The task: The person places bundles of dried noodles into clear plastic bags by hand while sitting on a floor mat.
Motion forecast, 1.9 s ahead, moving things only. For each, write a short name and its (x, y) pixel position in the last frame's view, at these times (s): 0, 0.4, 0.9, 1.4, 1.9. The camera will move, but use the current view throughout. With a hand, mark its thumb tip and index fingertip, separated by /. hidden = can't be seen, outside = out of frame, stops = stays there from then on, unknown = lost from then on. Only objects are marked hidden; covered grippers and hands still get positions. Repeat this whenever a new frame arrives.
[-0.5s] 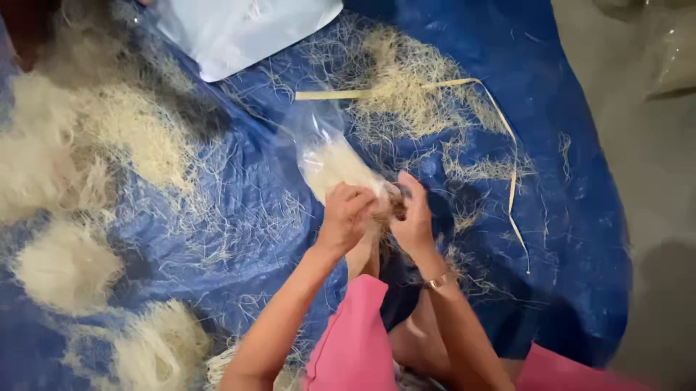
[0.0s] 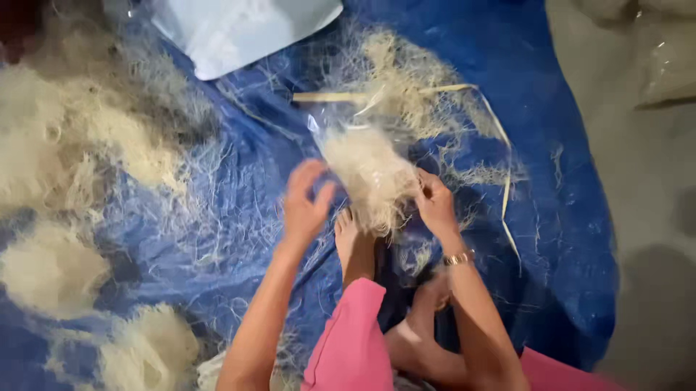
left hand: (332, 188)/(328, 169) (362, 201)/(359, 190) (370, 213)/(363, 222) (378, 220)/(370, 225) (365, 234)/(356, 223)
right hand: (413, 190)/(413, 172) (391, 193)/(401, 164) (394, 187)/(408, 191) (387, 203)/(391, 164) (404, 216)/(408, 171)

